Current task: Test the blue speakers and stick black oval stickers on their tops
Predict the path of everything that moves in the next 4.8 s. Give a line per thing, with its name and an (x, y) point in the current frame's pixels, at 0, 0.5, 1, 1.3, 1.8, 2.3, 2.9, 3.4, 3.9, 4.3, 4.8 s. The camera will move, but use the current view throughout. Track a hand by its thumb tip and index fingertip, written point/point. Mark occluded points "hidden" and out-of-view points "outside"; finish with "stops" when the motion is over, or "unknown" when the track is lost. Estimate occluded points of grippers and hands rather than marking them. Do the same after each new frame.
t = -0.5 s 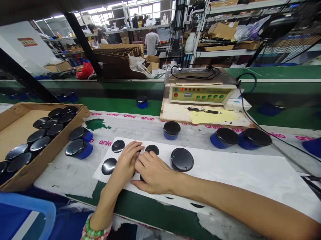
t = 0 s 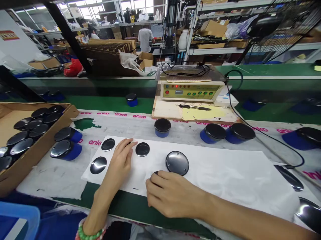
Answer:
blue speaker with black top: (177, 164) (177, 164) (180, 168) (180, 168) (180, 169) (180, 169) (180, 169) (134, 96) (127, 98) stops
blue speaker with black top: (162, 127) (162, 127) (162, 127) (162, 127) (162, 127) (162, 127) (162, 127) (162, 127) (164, 128) (116, 153) (114, 152)
black oval sticker: (155, 175) (173, 188) (195, 165) (200, 170) (183, 166) (182, 166) (181, 167) (134, 92) (127, 94) stops
left hand: (132, 150)/(138, 144) (154, 170)/(160, 160) (186, 179)/(176, 149) (186, 180)/(173, 149) (187, 181)/(172, 146) (188, 179)/(173, 146) (186, 177)/(175, 145) (142, 94)/(141, 89) (163, 136)/(171, 123) (121, 156)/(116, 146) (114, 164)/(112, 149)
right hand: (150, 196)/(153, 197) (184, 206)/(174, 202) (206, 171)/(207, 162) (210, 167)/(213, 169) (191, 155)/(195, 166) (189, 157)/(193, 165) (189, 158)/(191, 165) (203, 177)/(199, 171) (186, 188)/(177, 181) (156, 153)/(140, 155) (144, 154)/(137, 156)

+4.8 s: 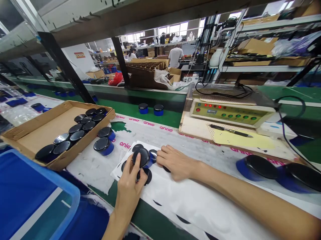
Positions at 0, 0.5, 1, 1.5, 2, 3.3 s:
blue speaker with black top: (141, 158) (146, 156) (205, 199) (205, 201) (205, 200) (170, 110)
black oval sticker: (166, 167) (172, 170) (225, 189) (209, 197) (207, 197) (171, 107)
blue speaker with black top: (298, 179) (298, 179) (298, 179) (298, 179) (298, 179) (286, 174)
left hand: (140, 170)/(141, 155) (153, 159)/(150, 146) (213, 219)/(196, 172) (216, 220)/(196, 171) (216, 218)/(196, 170) (256, 163)/(261, 143)
right hand: (168, 169)/(162, 168) (172, 169)/(169, 169) (234, 184)/(238, 195) (220, 190)/(227, 207) (217, 190)/(225, 206) (299, 185)/(304, 156)

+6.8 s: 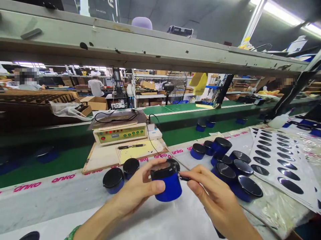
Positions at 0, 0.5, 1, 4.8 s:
blue speaker with black top: (166, 182) (156, 179) (154, 178) (127, 168)
left hand: (165, 181)/(166, 161) (152, 167)/(162, 166) (145, 157)/(159, 162) (135, 173)/(141, 154)
right hand: (191, 181)/(181, 174) (180, 185)/(172, 182) (174, 174)/(170, 176) (183, 180)/(179, 178)

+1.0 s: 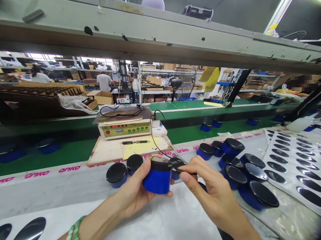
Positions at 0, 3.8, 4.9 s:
blue speaker with black top: (158, 175) (131, 164) hidden
blue speaker with black top: (177, 167) (177, 167) (167, 168)
black test cable with plug: (160, 151) (168, 148) (165, 146)
left hand: (150, 156)/(165, 161) (139, 171)/(146, 152) (170, 168)/(168, 149)
right hand: (182, 175)/(177, 177) (192, 183)/(186, 179) (198, 170)/(189, 169)

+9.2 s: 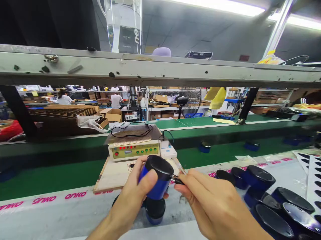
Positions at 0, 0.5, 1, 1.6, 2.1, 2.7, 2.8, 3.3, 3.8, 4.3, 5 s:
blue speaker with black top: (156, 177) (157, 178) (155, 183) (157, 182) (188, 211) (177, 213) stops
blue speaker with black top: (205, 147) (205, 147) (205, 147) (205, 147) (198, 147) (170, 157) (164, 168) (158, 173) (158, 173) (156, 172) (151, 175)
black test cable with plug: (160, 150) (152, 149) (151, 149) (153, 148) (171, 162) (175, 175) (153, 144) (158, 146) (153, 145) (149, 148) (154, 144)
left hand: (159, 169)/(158, 162) (160, 186)/(166, 167) (158, 191)/(173, 199) (160, 193)/(160, 158) (195, 237)/(187, 193) (159, 168)/(159, 148) (167, 181)/(158, 148) (155, 161)/(163, 159) (165, 186)/(161, 156) (157, 185)/(175, 190) (162, 201)/(158, 152)
right hand: (184, 183)/(181, 193) (173, 183)/(169, 191) (172, 189)/(170, 194) (172, 192)/(168, 193) (200, 133)/(204, 133) (174, 160)/(179, 149) (174, 173)/(174, 158) (183, 179)/(184, 192) (170, 180)/(160, 166) (166, 184)/(164, 157) (162, 182)/(160, 169)

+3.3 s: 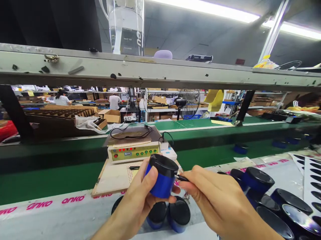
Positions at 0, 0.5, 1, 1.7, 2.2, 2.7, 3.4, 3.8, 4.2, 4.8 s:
blue speaker with black top: (117, 207) (117, 207) (117, 207) (117, 207) (117, 207) (117, 207) outside hidden hidden outside
blue speaker with black top: (161, 176) (160, 176) (159, 176) (153, 178) (150, 164) (160, 178) (172, 193) (172, 193) (172, 193) hidden
black test cable with plug: (160, 148) (154, 147) (150, 150) (155, 146) (173, 167) (188, 173) stops
left hand: (158, 164)/(165, 162) (168, 189)/(164, 158) (161, 189)/(179, 194) (165, 205)/(160, 155) (156, 171)/(155, 150) unknown
right hand: (186, 183)/(188, 195) (172, 183)/(163, 168) (168, 187)/(167, 159) (165, 186)/(163, 172) (206, 148)/(205, 147) (215, 161)/(218, 161) (157, 218)/(146, 198) (125, 227)/(123, 186) (102, 237)/(91, 204) (124, 193)/(128, 166)

